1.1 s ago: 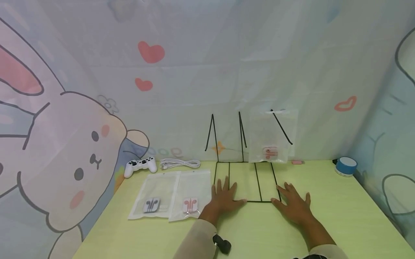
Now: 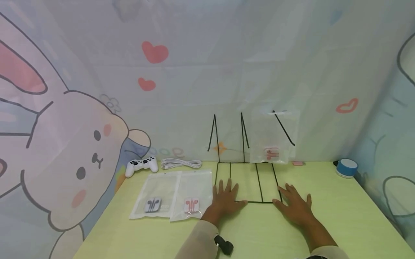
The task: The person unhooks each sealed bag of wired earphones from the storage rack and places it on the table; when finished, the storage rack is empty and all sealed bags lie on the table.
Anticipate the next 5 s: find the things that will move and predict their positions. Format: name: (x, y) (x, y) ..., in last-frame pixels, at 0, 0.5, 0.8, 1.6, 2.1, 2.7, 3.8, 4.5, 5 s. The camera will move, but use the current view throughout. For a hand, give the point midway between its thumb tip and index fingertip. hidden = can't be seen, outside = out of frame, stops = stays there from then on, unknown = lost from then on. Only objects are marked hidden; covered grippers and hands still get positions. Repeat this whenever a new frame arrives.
clear sealed bag of pink earphones: (274, 137) (274, 137) (274, 137) (274, 137) (274, 137) (274, 137) (275, 140) (276, 142) (280, 144)
right hand: (269, 188) (271, 187) (272, 187) (279, 166) (284, 152) (282, 147) (272, 148) (273, 149) (278, 150)

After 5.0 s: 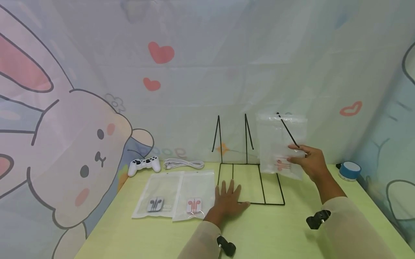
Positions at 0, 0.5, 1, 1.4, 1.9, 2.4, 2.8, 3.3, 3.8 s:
clear sealed bag of pink earphones: (283, 146) (288, 150) (291, 153) (293, 156) (296, 160) (300, 165) (301, 169) (304, 173) (306, 177)
right hand: (281, 152) (286, 153) (290, 156) (293, 159) (296, 162) (300, 167) (301, 171) (304, 176) (307, 178)

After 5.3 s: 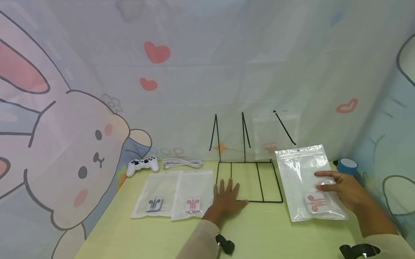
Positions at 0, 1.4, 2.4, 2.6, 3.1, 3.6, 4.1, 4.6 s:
clear sealed bag of pink earphones: (309, 183) (308, 191) (306, 194) stops
right hand: (305, 178) (303, 184) (304, 185) (305, 184) (307, 182) (306, 172) (295, 157) (289, 147)

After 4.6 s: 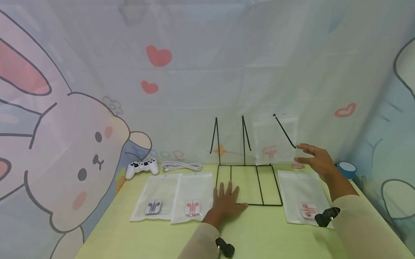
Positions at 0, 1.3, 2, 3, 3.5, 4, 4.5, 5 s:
frosted sealed bag of pink earphones: (276, 140) (275, 143) (280, 148) (288, 156) (294, 159) (301, 162) (308, 166) (312, 172)
right hand: (288, 150) (275, 150) (280, 150) (287, 156) (295, 160) (301, 163) (310, 165) (315, 171)

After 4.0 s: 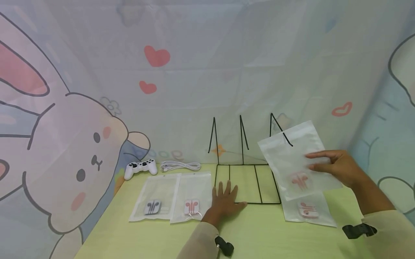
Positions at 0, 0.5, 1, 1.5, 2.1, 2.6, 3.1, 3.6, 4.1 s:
frosted sealed bag of pink earphones: (299, 161) (305, 164) (309, 171) (312, 177) (325, 184) (339, 189) (345, 193) (346, 196) (347, 199)
right hand: (299, 162) (307, 164) (312, 169) (315, 175) (323, 178) (334, 182) (340, 185) (340, 187) (339, 192)

